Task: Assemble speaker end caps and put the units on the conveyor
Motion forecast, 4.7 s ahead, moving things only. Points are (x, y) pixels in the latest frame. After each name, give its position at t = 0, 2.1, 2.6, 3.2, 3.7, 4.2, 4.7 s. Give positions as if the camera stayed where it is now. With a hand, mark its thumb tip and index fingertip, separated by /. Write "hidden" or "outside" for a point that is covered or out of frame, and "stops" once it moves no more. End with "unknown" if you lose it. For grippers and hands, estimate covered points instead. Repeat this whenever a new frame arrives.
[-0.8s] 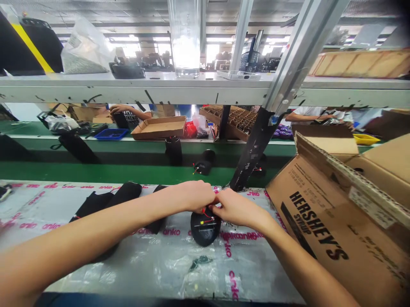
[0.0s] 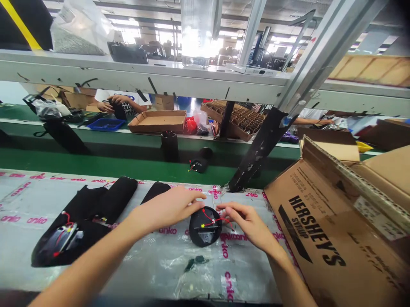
black end cap with strap: hidden hidden hidden (233, 234) (229, 223) (232, 242) (236, 237)
right hand: (224, 210)/(216, 213) (355, 172)/(358, 170) unknown

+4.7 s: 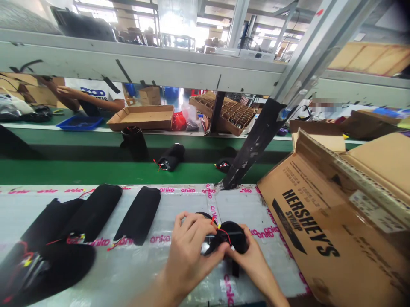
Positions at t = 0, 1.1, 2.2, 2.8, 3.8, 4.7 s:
black cylindrical speaker body: (202, 234) (183, 230) (185, 238) (186, 234) (178, 231) (179, 231)
black end cap with strap: (233, 238) (219, 225) (224, 236) (214, 233) (207, 229) (208, 226)
left hand: (222, 237)/(216, 236) (191, 221)/(189, 222) (198, 225)/(196, 233) (199, 225)/(200, 227) (185, 228)/(179, 217) (189, 225)/(194, 230)
right hand: (224, 246)/(231, 232) (230, 218)/(214, 211) (232, 239)/(223, 212) (212, 245)/(210, 208) (209, 251)/(204, 206) (218, 234)/(207, 202)

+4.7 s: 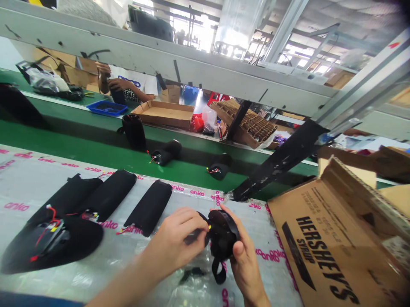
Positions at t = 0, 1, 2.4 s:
black cylindrical speaker body: (194, 232) (188, 232) (191, 241)
black end cap with strap: (222, 234) (200, 233) (193, 236)
left hand: (204, 228)/(209, 234) (192, 222)/(197, 216) (179, 227)/(191, 216)
right hand: (234, 245)/(222, 209) (197, 256)/(208, 206) (204, 242)/(206, 225)

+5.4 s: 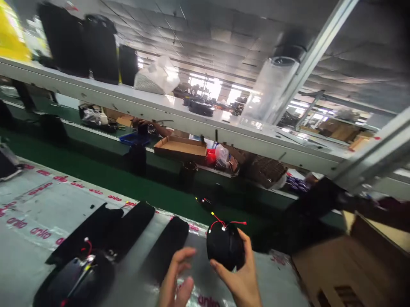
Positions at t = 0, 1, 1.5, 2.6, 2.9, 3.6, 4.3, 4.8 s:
black cylindrical speaker body: (225, 246) (246, 274) (246, 283) (241, 280) (240, 281) (237, 282) stops
right hand: (213, 254)/(233, 230) (248, 277)/(243, 278) (258, 256)/(253, 263) (247, 258)/(235, 255) (245, 258)/(235, 255) (246, 257)/(242, 262) (249, 266)/(247, 273) (251, 273)/(245, 272)

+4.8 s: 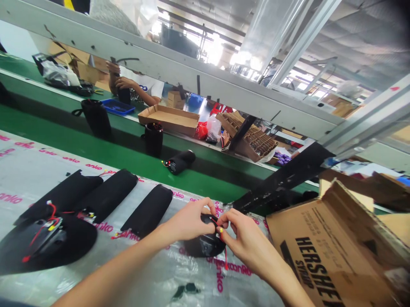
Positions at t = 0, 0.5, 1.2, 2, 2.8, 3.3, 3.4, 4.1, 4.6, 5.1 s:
left hand: (212, 229)/(215, 218) (212, 229)/(216, 223) (210, 228)/(211, 213) (204, 217)/(206, 221) (219, 218)/(220, 227) (225, 219)/(223, 232) (224, 224)/(225, 235) (214, 226)/(216, 233) (209, 220)/(219, 215) (200, 222)/(202, 233)
right hand: (224, 230)/(219, 229) (216, 212)/(227, 225) (218, 218)/(218, 223) (216, 220)/(217, 224) (219, 228)/(220, 223) (221, 241)/(215, 239) (222, 245)/(218, 245) (220, 233)/(221, 228) (221, 239)/(231, 255) (225, 253)/(217, 243)

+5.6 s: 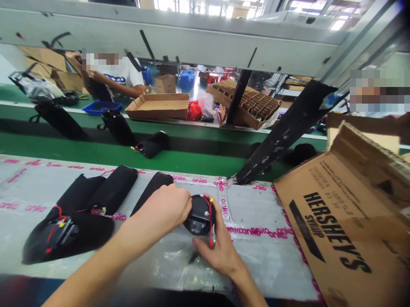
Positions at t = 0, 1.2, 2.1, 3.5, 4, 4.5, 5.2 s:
black cylindrical speaker body: (199, 215) (208, 223) (202, 218) (212, 220) (210, 223) (209, 224) (209, 217)
black round end cap: hidden hidden hidden hidden hidden (308, 295) (243, 216)
left hand: (189, 200)/(186, 209) (205, 235)/(200, 205) (201, 234)/(202, 224) (220, 226)/(225, 214) (223, 221)/(223, 222) (226, 217)/(222, 218) (232, 225)/(233, 223)
right hand: (195, 237)/(208, 198) (212, 233)/(219, 206) (210, 234)/(213, 241) unknown

